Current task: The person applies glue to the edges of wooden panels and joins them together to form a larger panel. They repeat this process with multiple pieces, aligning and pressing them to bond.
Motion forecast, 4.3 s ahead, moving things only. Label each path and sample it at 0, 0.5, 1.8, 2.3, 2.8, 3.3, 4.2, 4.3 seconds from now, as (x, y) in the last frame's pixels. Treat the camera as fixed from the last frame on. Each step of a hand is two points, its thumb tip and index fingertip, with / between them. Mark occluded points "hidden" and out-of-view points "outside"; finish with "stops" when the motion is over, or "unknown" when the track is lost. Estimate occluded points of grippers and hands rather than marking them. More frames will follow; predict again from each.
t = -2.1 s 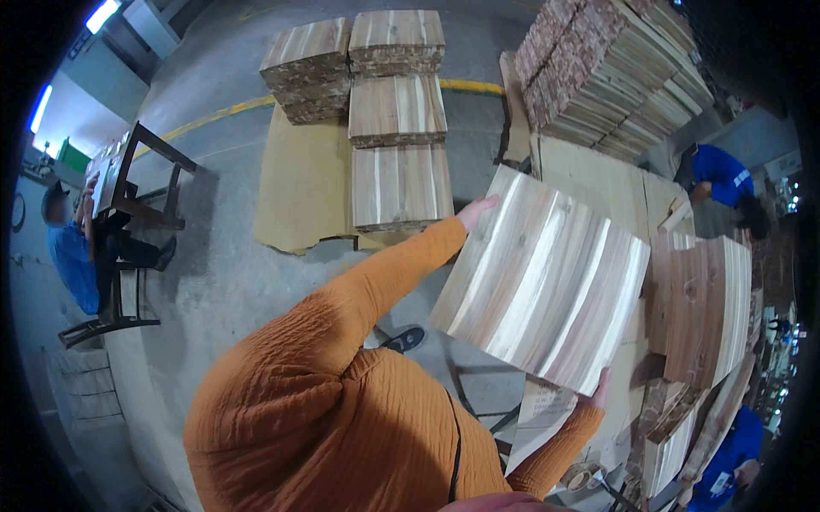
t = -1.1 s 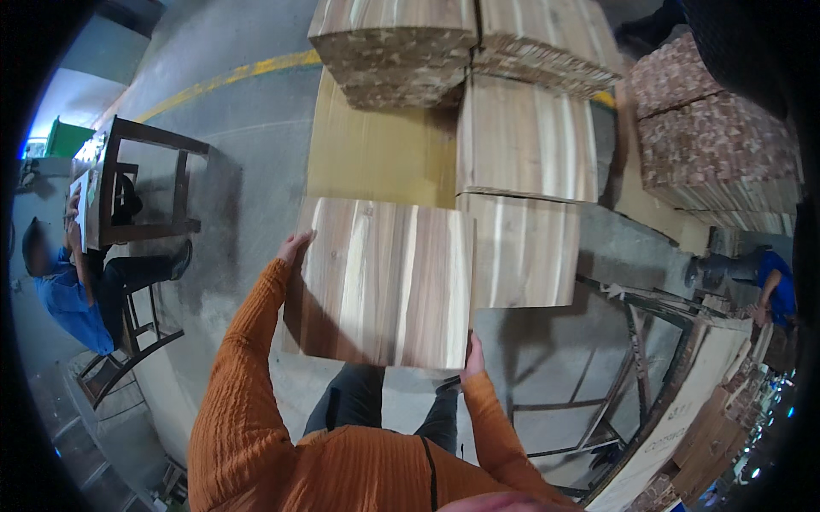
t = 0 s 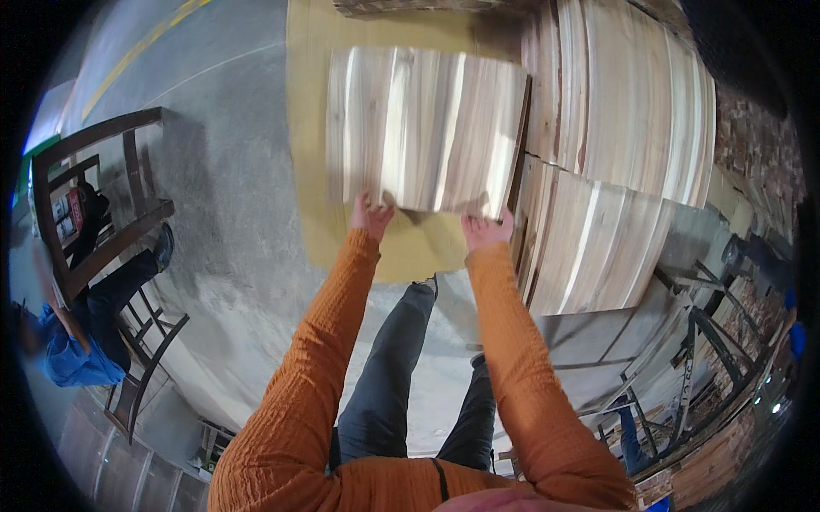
wooden panel with pale stripes: (427, 131) (422, 78) stops
wooden panel with chalk-circled knots: (718, 472) (718, 472) (718, 472) (718, 472) (712, 474) (701, 488) outside outside
left hand: (359, 188)/(368, 198) (376, 171)/(360, 153) (630, 458)/(636, 443) (729, 436)/(731, 426) (749, 443)/(745, 435) (737, 460)/(735, 450) outside outside
right hand: (504, 205)/(481, 213) (520, 173)/(500, 167) (581, 474)/(574, 473) (640, 489)/(642, 487) (679, 494)/(684, 486) (666, 508)/(675, 493) outside outside

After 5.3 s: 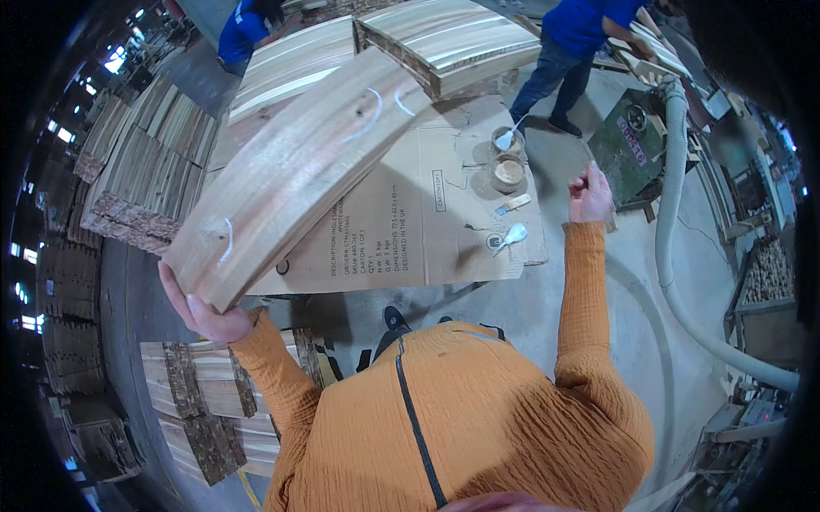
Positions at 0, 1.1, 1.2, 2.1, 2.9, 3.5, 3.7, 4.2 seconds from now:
wooden panel with chalk-circled knots: (297, 179) (249, 161) (252, 155) (250, 163) (244, 173) stops
left hand: (198, 303)/(171, 270) (161, 245)/(147, 213) (163, 245)/(148, 212) stops
right hand: (592, 164)/(588, 168) (510, 160)/(514, 159) (493, 136)/(499, 138) (368, 46)/(372, 47) (342, 76)/(330, 57) (336, 87)/(324, 65) (340, 81)/(329, 61) (341, 72)/(330, 54)

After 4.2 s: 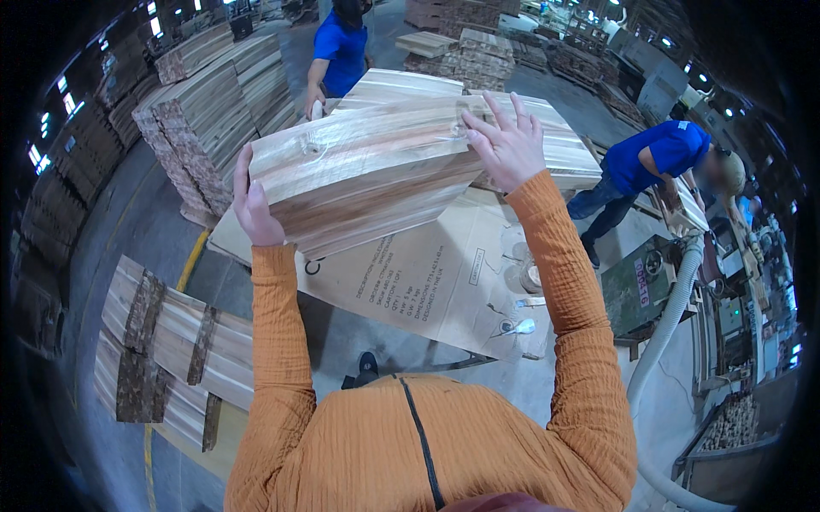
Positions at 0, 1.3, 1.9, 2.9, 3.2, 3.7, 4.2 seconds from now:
left hand: (256, 184)/(252, 146) (251, 185)/(248, 148) (252, 183)/(247, 146) (254, 180)/(248, 144) (261, 171)/(254, 140) stops
right hand: (472, 138)/(467, 118) (491, 150)/(491, 127) (491, 128)/(494, 129) (499, 118)/(504, 127) (422, 79)/(427, 87) (317, 130)/(324, 129) (322, 132)/(316, 123)

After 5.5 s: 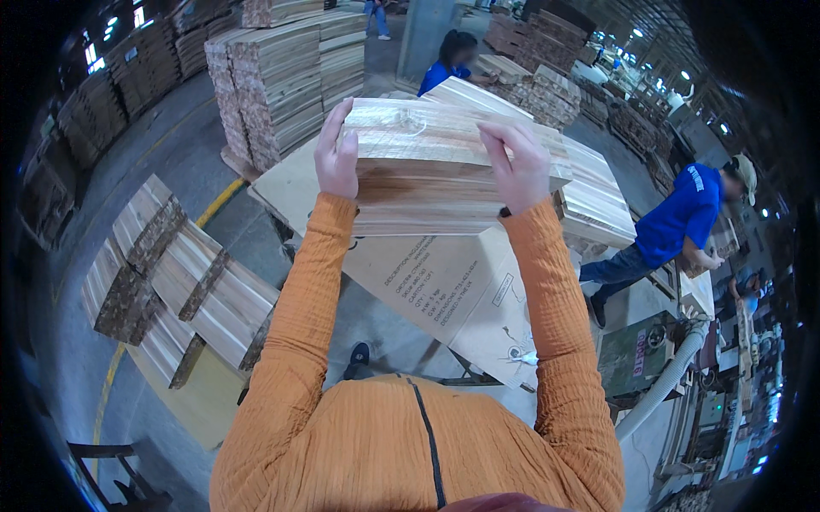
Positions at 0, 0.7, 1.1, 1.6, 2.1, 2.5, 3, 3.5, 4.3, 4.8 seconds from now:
left hand: (352, 134)/(352, 101) (334, 124)/(339, 95) (333, 127)/(337, 96) (345, 133)/(346, 102) (353, 137)/(350, 106) (351, 131)/(350, 101) (352, 133)/(349, 103) stops
right hand: (480, 138)/(483, 132) (556, 317)/(559, 315) (555, 312)/(558, 311) (501, 131)/(498, 129) (423, 129)/(416, 123) (431, 146)/(419, 123) (429, 147)/(418, 125) (433, 146)/(422, 123) (430, 149)/(423, 124) (421, 158)/(412, 132)

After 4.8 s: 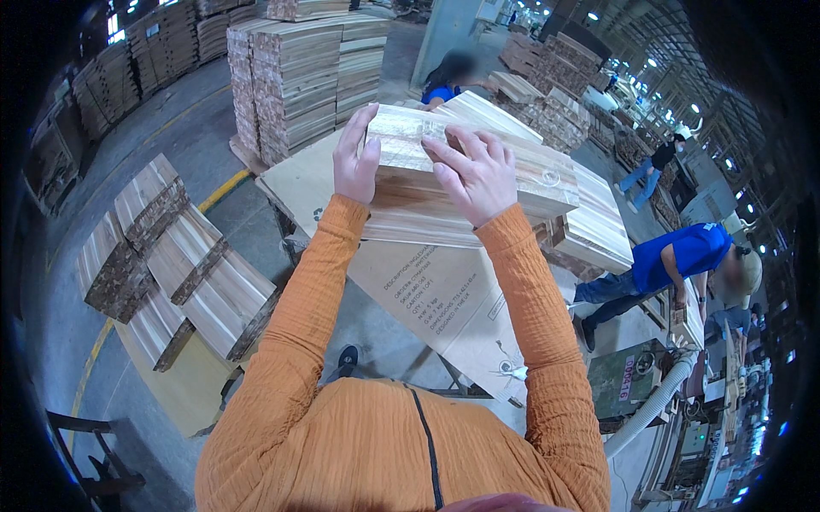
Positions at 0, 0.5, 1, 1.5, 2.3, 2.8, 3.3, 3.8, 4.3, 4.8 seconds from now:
wooden panel with chalk-circled knots: (448, 179) (449, 178) (458, 183) (465, 181) (454, 182) (462, 177) (466, 181) stops
small white glue bottle: (519, 374) (519, 374) (519, 374) (519, 374) (518, 373) (582, 312) (607, 193) (592, 183) stops
left hand: (375, 140)/(376, 108) (375, 138)/(376, 107) (362, 139)/(366, 107) (358, 140)/(365, 106) (355, 117)/(369, 95) (359, 125)/(367, 96) (362, 134)/(369, 103) stops
right hand: (441, 168)/(434, 142) (443, 164)/(440, 134) (499, 202)/(510, 177) (574, 374)/(575, 372) (514, 381)/(518, 366) (576, 316)/(580, 306) (612, 189)/(612, 190) (602, 174)/(600, 173) stops

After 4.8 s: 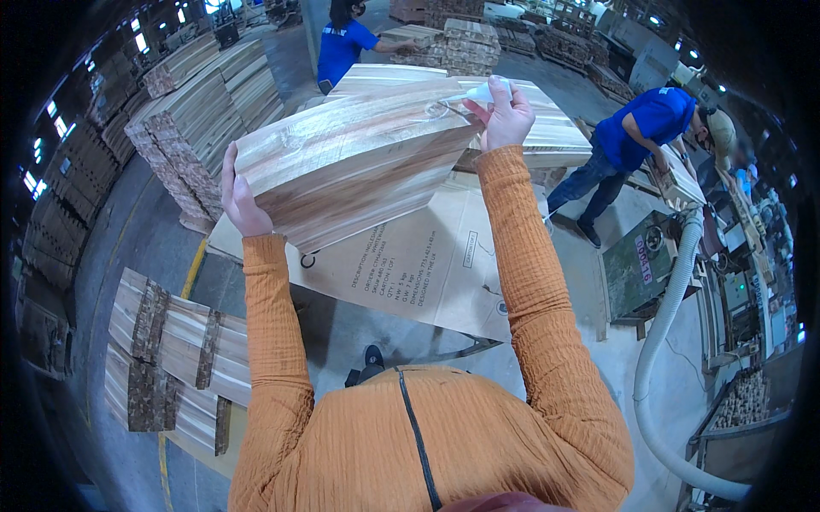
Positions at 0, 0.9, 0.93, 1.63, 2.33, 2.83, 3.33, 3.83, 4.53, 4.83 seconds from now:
small white glue bottle: (480, 93) (483, 98) (485, 97) (527, 111) (516, 102) (513, 101) (515, 102) (515, 101) (484, 99) (488, 87)
right hand: (494, 79)/(492, 78) (500, 84)/(496, 84) (502, 84)/(498, 85) (535, 99)/(534, 98) (524, 88)/(520, 91) (519, 88)/(517, 91) (522, 87)/(518, 91) (524, 87)/(520, 92) (493, 82)/(492, 88) (501, 81)/(500, 84)

